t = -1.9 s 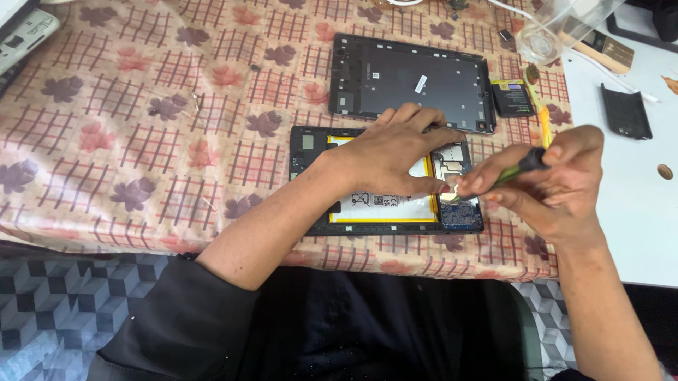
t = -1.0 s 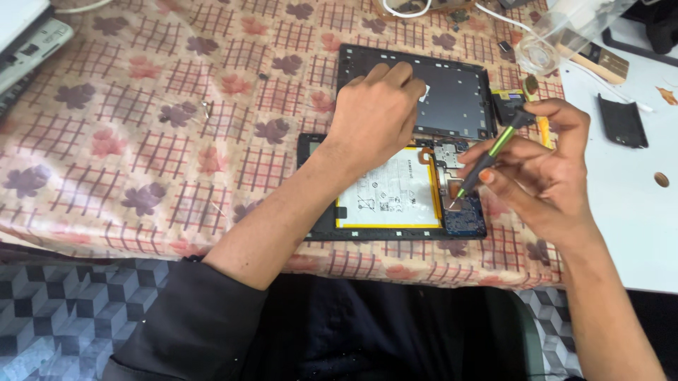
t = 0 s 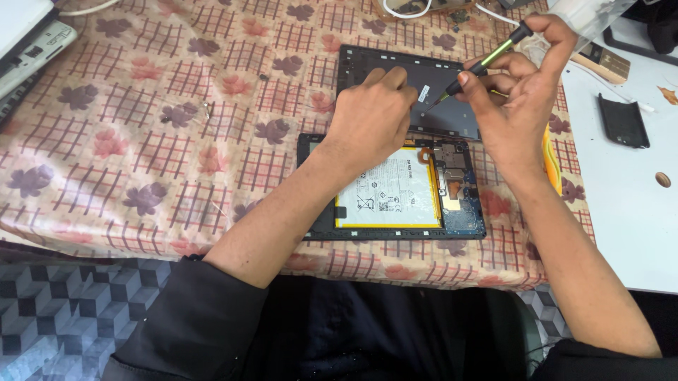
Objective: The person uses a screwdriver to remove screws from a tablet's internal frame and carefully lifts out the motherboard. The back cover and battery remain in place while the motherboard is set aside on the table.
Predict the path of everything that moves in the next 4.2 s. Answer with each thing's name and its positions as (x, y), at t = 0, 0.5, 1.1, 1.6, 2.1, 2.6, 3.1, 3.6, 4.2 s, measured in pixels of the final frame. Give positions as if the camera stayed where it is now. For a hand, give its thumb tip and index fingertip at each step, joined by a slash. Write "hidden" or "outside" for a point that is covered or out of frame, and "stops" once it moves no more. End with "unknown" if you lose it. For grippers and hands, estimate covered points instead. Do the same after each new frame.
green and black precision screwdriver: (482, 65) (479, 66) (522, 93) (545, 180) (546, 183) (552, 192) (556, 206) (538, 196) (545, 204)
left hand: (401, 112)/(401, 109) (400, 115)/(402, 110) (431, 140)/(419, 129) (443, 189)/(438, 159) (440, 186)/(440, 157) stops
right hand: (466, 77)/(527, 35) (463, 81)/(520, 35) (510, 109)/(577, 63) (532, 180)/(598, 148) (533, 183)/(597, 154) (539, 194)/(611, 164) (537, 209)/(624, 176) (526, 198)/(578, 169) (532, 219)/(552, 185)

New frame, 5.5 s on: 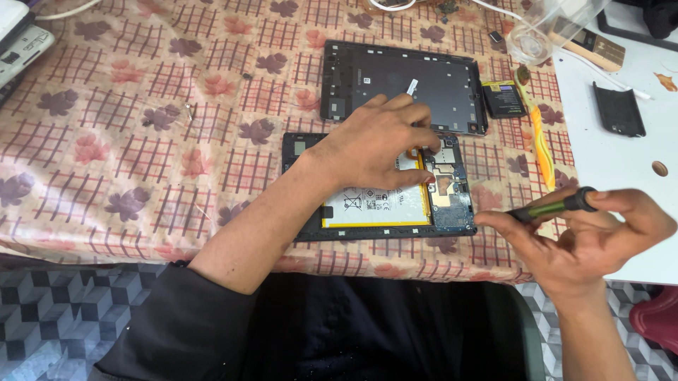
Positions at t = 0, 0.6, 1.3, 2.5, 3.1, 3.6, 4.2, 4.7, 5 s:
green and black precision screwdriver: (542, 210) (548, 212) (493, 61) (484, 59) stops
left hand: (427, 183)/(428, 153) (428, 183)/(427, 153) (401, 123)/(401, 112) (402, 126)/(393, 122) (403, 125)/(393, 122) (403, 120)/(405, 103) (407, 119)/(403, 116) stops
right hand: (490, 216)/(580, 189) (496, 212)/(528, 202) (484, 65)/(544, 17) (475, 66)/(536, 34) (475, 68)/(535, 37) (471, 75)/(537, 38) (465, 76)/(537, 37) stops

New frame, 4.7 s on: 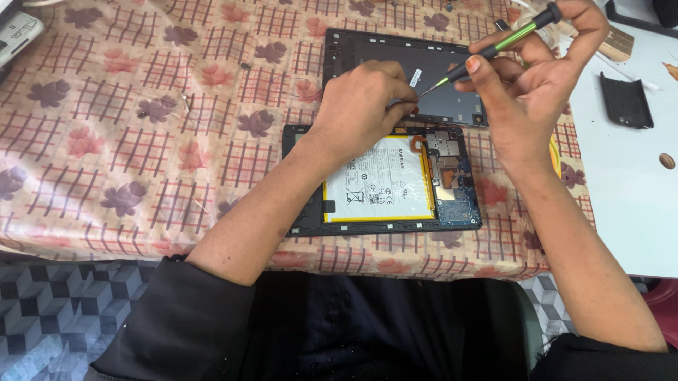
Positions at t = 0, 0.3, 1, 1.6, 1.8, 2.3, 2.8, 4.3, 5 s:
green and black precision screwdriver: (489, 52) (488, 54) (487, 54) (515, 53) (552, 115) (526, 135) (522, 143) stops
left hand: (409, 107)/(410, 105) (410, 111)/(409, 105) (410, 109)/(409, 105) (413, 117)/(417, 91) (430, 156)/(431, 118) (431, 157)/(429, 136) stops
right hand: (474, 68)/(549, 25) (471, 69)/(547, 29) (471, 72)/(547, 29) (503, 78)/(577, 29) (538, 128)/(617, 60) (516, 141)/(587, 99) (513, 156)/(565, 113) (523, 144)/(575, 113) (513, 137)/(585, 111)

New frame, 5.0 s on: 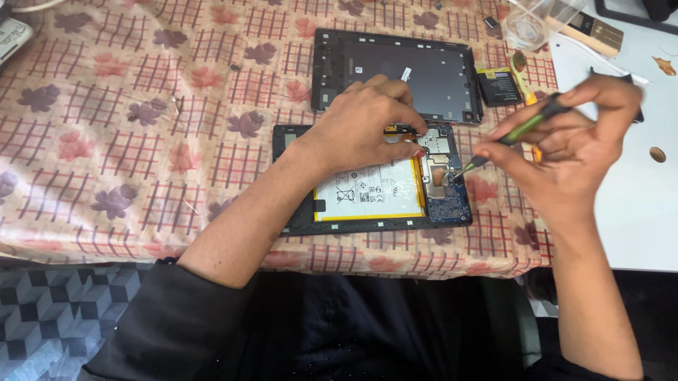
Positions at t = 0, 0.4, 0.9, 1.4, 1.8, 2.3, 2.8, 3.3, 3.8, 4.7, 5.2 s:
green and black precision screwdriver: (509, 139) (502, 136) (510, 140) (507, 140) (524, 50) (471, 27) (452, 41) (459, 38) (456, 39) (461, 36) (464, 35)
left hand: (420, 157)/(418, 135) (417, 157)/(419, 135) (417, 157)/(416, 134) (416, 159)/(417, 136) (388, 104)/(391, 90) (388, 107)/(385, 98) (396, 109)/(389, 103) (396, 104)/(388, 103) (404, 105)/(392, 104) (397, 109)/(389, 106) (401, 99)/(397, 97)
right hand: (499, 135)/(567, 108) (496, 139)/(553, 100) (497, 139)/(566, 106) (488, 138)/(557, 101) (503, 87)/(610, 24) (457, 59)/outside (436, 55)/outside (445, 48)/outside (437, 51)/outside (446, 49)/outside (449, 47)/outside

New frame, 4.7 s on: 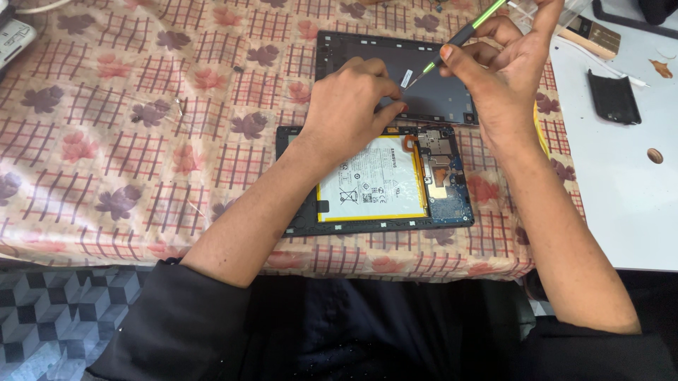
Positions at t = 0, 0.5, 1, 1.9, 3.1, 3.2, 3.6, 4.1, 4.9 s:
green and black precision screwdriver: (462, 36) (465, 34) (468, 33) (511, 59) (530, 120) (528, 121) (527, 121) (525, 122) (506, 114)
left hand: (399, 108)/(391, 104) (402, 98)/(399, 95) (401, 96)/(397, 93) (404, 109)/(407, 106) (427, 157)/(424, 152) stops
right hand: (447, 48)/outside (450, 47)/outside (455, 44)/outside (488, 80)/(576, 15) (512, 137)/(590, 94) (511, 137)/(588, 95) (511, 139)/(584, 95) (509, 138)/(583, 93) (492, 114)/(559, 73)

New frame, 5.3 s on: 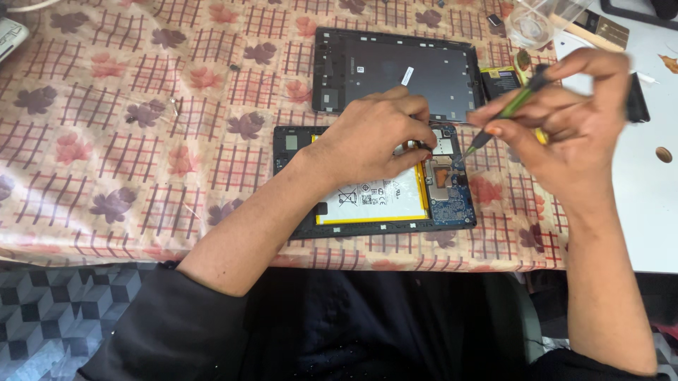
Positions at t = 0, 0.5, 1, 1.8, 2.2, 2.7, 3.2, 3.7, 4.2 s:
green and black precision screwdriver: (505, 113) (521, 119) (517, 117) (515, 118) (503, 103) (469, 67) (470, 80) (461, 82) (467, 82)
left hand: (426, 158)/(424, 150) (424, 156)/(424, 149) (424, 156)/(424, 149) (425, 150)/(423, 139) (413, 137)/(426, 127) (409, 121)/(430, 111) (405, 129)/(428, 113) (405, 129)/(430, 96) (401, 129)/(437, 70)
right hand: (502, 117)/(559, 77) (501, 110)/(573, 75) (501, 111)/(578, 75) (489, 127)/(566, 81) (495, 115)/(560, 49) (458, 74)/(525, 9) (451, 87)/(521, 30) (436, 90)/(505, 36) (458, 83)/(505, 37)

